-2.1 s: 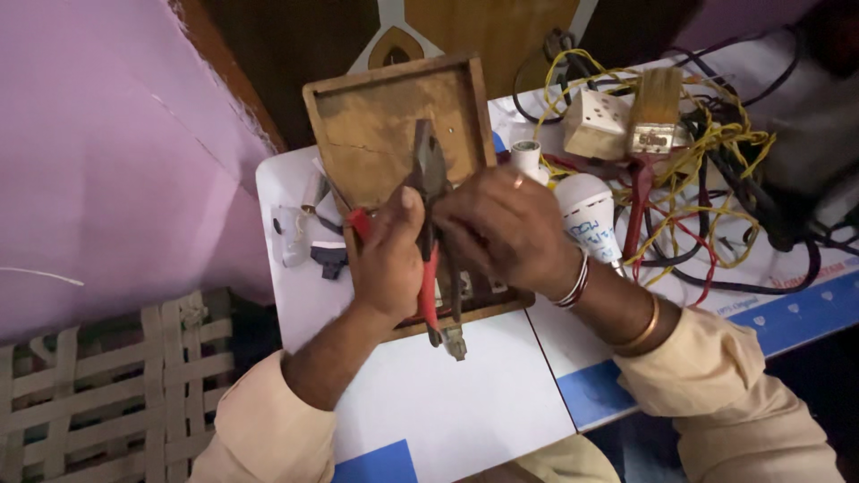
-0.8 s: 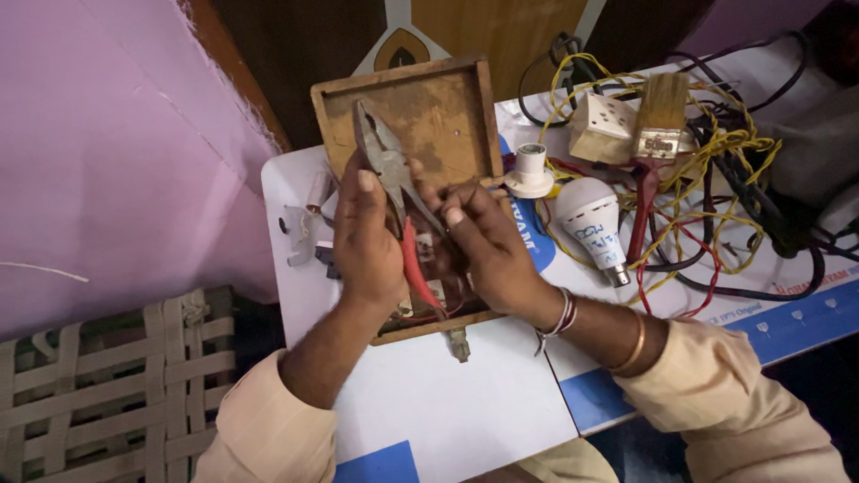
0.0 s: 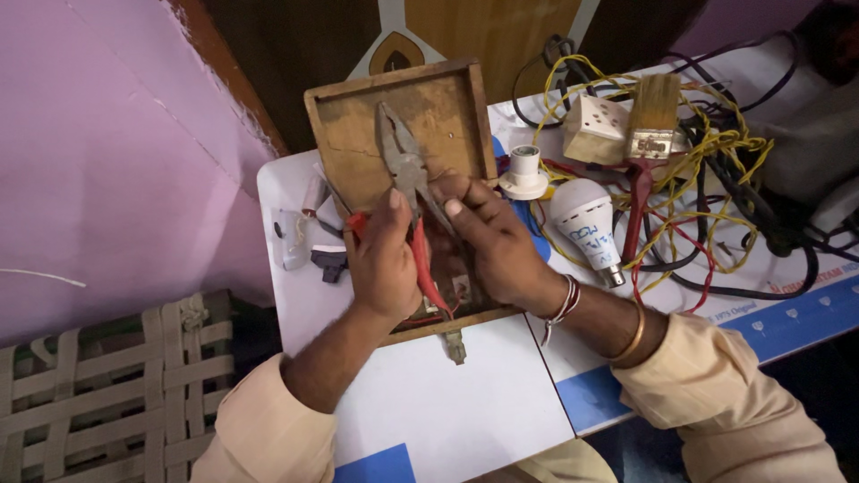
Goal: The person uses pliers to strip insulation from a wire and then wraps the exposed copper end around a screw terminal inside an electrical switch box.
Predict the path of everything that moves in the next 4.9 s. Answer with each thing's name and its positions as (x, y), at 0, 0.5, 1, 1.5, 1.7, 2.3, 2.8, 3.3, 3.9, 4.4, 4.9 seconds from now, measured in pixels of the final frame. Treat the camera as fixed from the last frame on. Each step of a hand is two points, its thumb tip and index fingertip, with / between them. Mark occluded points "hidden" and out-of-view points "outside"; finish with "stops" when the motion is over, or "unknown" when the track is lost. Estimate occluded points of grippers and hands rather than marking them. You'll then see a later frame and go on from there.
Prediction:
red-handled pliers: (417, 204) (420, 209) (423, 213) (430, 217) (432, 217) (433, 221) (442, 221) (444, 224) (446, 224) (446, 224) (441, 211)
left hand: (408, 215)/(413, 189) (410, 193)/(444, 198) (414, 207)/(444, 192) (417, 205)/(450, 183) (417, 207)/(457, 196) (461, 228)/(422, 158) (441, 231)/(427, 167) (446, 229)/(431, 172) (446, 228)/(431, 171) (446, 229)/(431, 172) (436, 214)/(418, 163)
right hand: (453, 203)/(437, 198) (483, 172)/(465, 195) (477, 184)/(463, 197) (453, 194)/(453, 178) (454, 199)/(457, 187) (485, 177)/(485, 166) (487, 165)/(480, 158) (486, 164)/(479, 160) (486, 164)/(479, 161) (486, 163)/(478, 161) (481, 169)/(473, 167)

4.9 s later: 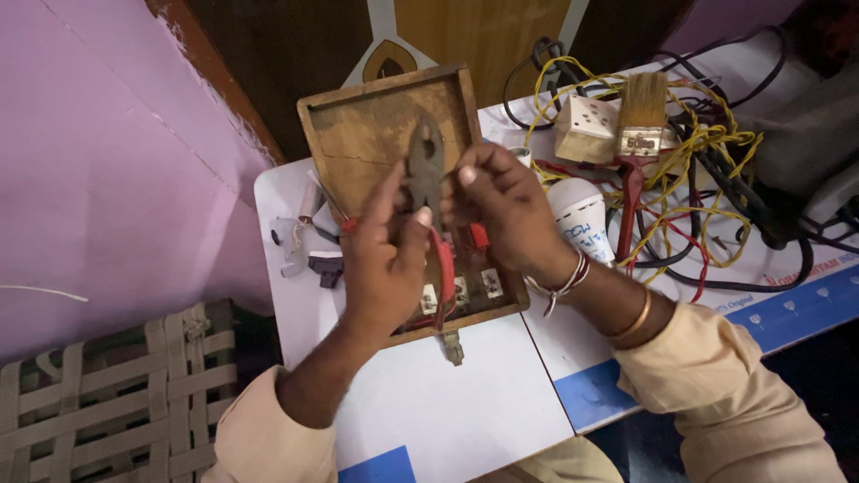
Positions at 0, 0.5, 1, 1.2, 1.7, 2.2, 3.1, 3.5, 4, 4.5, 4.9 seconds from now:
red-handled pliers: (429, 212) (426, 226) (426, 223) (426, 222) (428, 222) (417, 223) (420, 236) (423, 248) (426, 246) (421, 235) (429, 242)
small brass terminal piece: hidden (440, 193) (443, 184) (441, 196) (447, 185) (452, 173) hidden hidden hidden hidden hidden
left hand: (424, 215)/(405, 165) (416, 208)/(431, 170) (424, 233)/(422, 159) (433, 238)/(409, 153) (439, 241)/(410, 161) (424, 216)/(425, 159) (409, 209)/(421, 147) (422, 227)/(449, 173) (430, 219)/(448, 194) (397, 188)/(448, 204) (405, 198)/(447, 210)
right hand: (469, 169)/(461, 168) (454, 195)/(450, 187) (457, 186)/(449, 181) (454, 196)/(446, 191) (456, 226)/(440, 202) (469, 173)/(458, 171) (448, 199)/(449, 188) (455, 241)/(452, 213) (441, 183)/(446, 178) (444, 215)/(433, 201) (443, 200)/(437, 179)

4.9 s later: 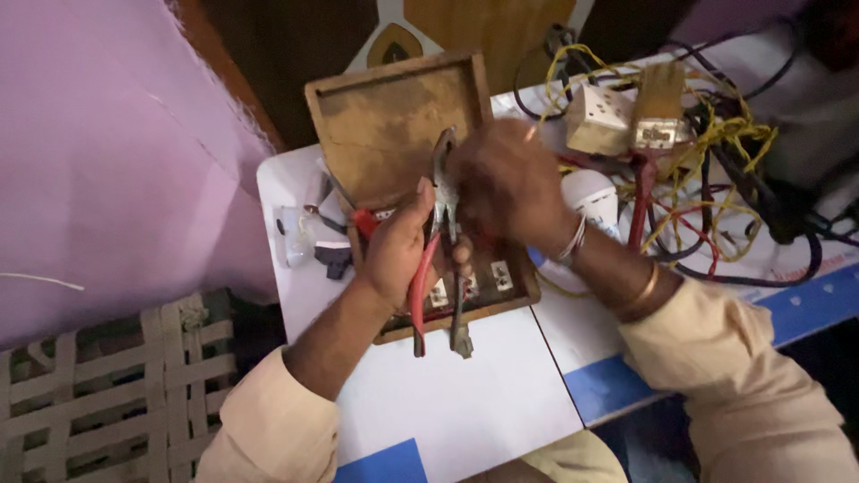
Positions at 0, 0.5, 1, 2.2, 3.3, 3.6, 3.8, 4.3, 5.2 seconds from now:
red-handled pliers: (442, 231) (441, 232) (440, 221) (434, 226) (443, 225) (431, 221) stops
left hand: (418, 187)/(459, 199) (418, 193)/(464, 209) (416, 176)/(458, 194) (416, 177)/(460, 186) (420, 182)/(460, 201) (415, 170)/(464, 186) (399, 170)/(447, 179) (404, 166)/(448, 183) (404, 173)/(450, 184)
right hand: (456, 189)/(452, 167) (480, 165)/(470, 147) (463, 200)/(448, 165) (459, 183)/(447, 172) (464, 175)/(462, 174) (469, 168)/(460, 157) (454, 170)/(446, 168) (446, 149)/(442, 143) (453, 170)/(444, 153)

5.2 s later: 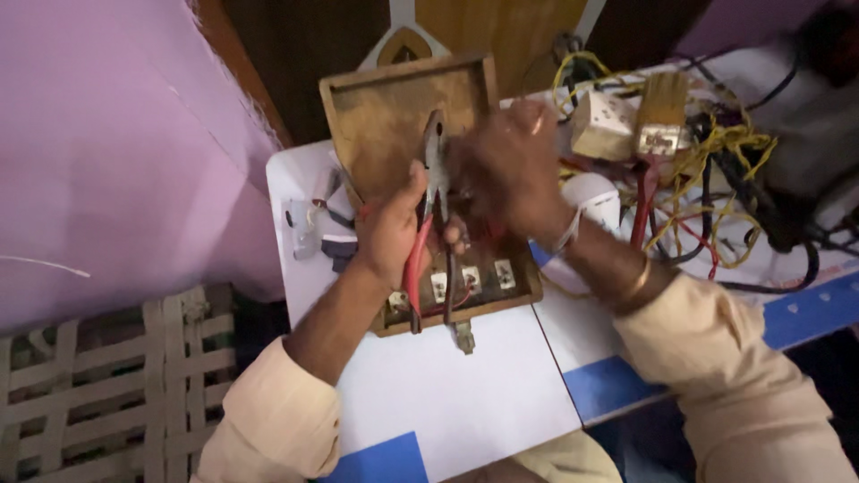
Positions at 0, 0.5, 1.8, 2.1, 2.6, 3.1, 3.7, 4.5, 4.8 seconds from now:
red-handled pliers: (435, 212) (439, 215) (428, 207) (429, 208) (431, 208) (427, 204) (423, 205) (416, 202) (416, 203)
small brass terminal piece: hidden hidden (486, 152) (482, 158) (481, 160) (481, 158) (460, 170) (459, 177) (463, 180)
left hand: (412, 167)/(456, 180) (420, 170)/(458, 192) (407, 161)/(449, 146) (405, 161)/(448, 146) (408, 160)/(454, 145) (413, 167)/(438, 139) (459, 190)/(445, 150) (454, 186)/(425, 137) (461, 189)/(420, 133)
right hand: (459, 166)/(452, 149) (461, 161)/(454, 154) (501, 150)/(484, 162) (491, 147)/(477, 166) (491, 149)/(479, 170) (490, 149)/(472, 165) (470, 158)/(458, 174) (471, 171)/(456, 179) (468, 179)/(459, 178)

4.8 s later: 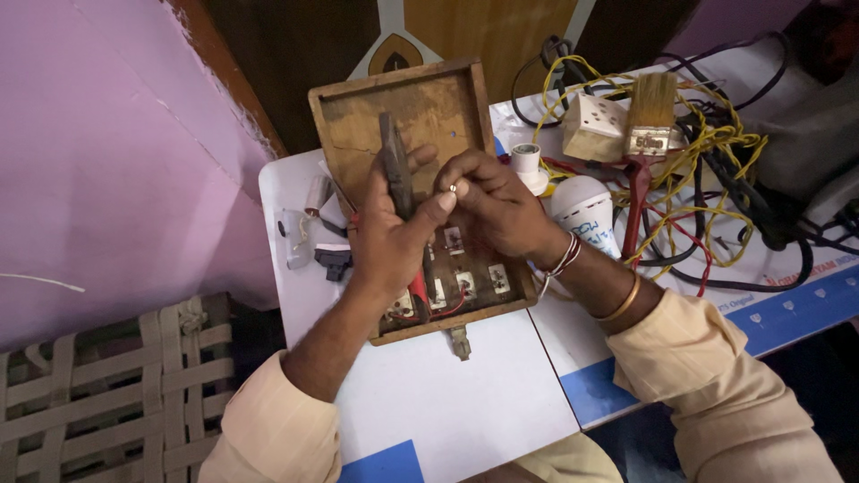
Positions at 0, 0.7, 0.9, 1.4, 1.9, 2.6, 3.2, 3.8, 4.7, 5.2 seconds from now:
red-handled pliers: (405, 212) (404, 213) (405, 214) (406, 212) (409, 212) (409, 213) (419, 218) (429, 217) (417, 213) (417, 212)
small brass terminal piece: (452, 188) (454, 197) (455, 196) (445, 191) (444, 183) (438, 179) hidden hidden hidden hidden
left hand: (450, 198)/(408, 141) (451, 201)/(405, 140) (452, 202)/(403, 136) (434, 190)/(415, 142) (429, 188)/(423, 149) (401, 177)/(415, 142) (394, 180)/(440, 177) (403, 174)/(441, 193) (397, 168)/(436, 194) (389, 164)/(423, 174)
right hand: (458, 187)/(449, 186) (462, 198)/(454, 192) (464, 198)/(455, 192) (459, 194)/(449, 188) (453, 185)/(442, 175) (449, 183)/(443, 182) (438, 186)/(436, 178) (437, 193)/(442, 167) (428, 180)/(426, 167) (445, 192)/(438, 187)

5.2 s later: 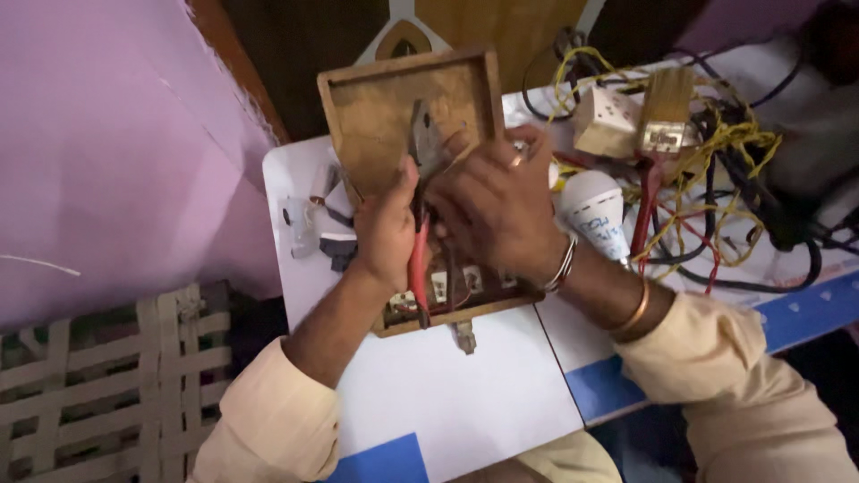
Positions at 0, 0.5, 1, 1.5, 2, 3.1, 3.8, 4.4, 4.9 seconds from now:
left hand: (400, 155)/(433, 166) (404, 149)/(450, 171) (413, 151)/(447, 176) (395, 154)/(446, 166) (390, 153)/(444, 139) (397, 163)/(439, 189) (410, 151)/(440, 191) (399, 172)/(456, 156) (460, 201)/(432, 136)
right hand: (455, 185)/(449, 179) (449, 160)/(454, 151) (444, 165)/(448, 154) (434, 174)/(437, 168) (445, 173)/(452, 167) (438, 166)/(444, 156) (441, 174)/(447, 163) (452, 181)/(458, 177) (486, 181)/(472, 197)

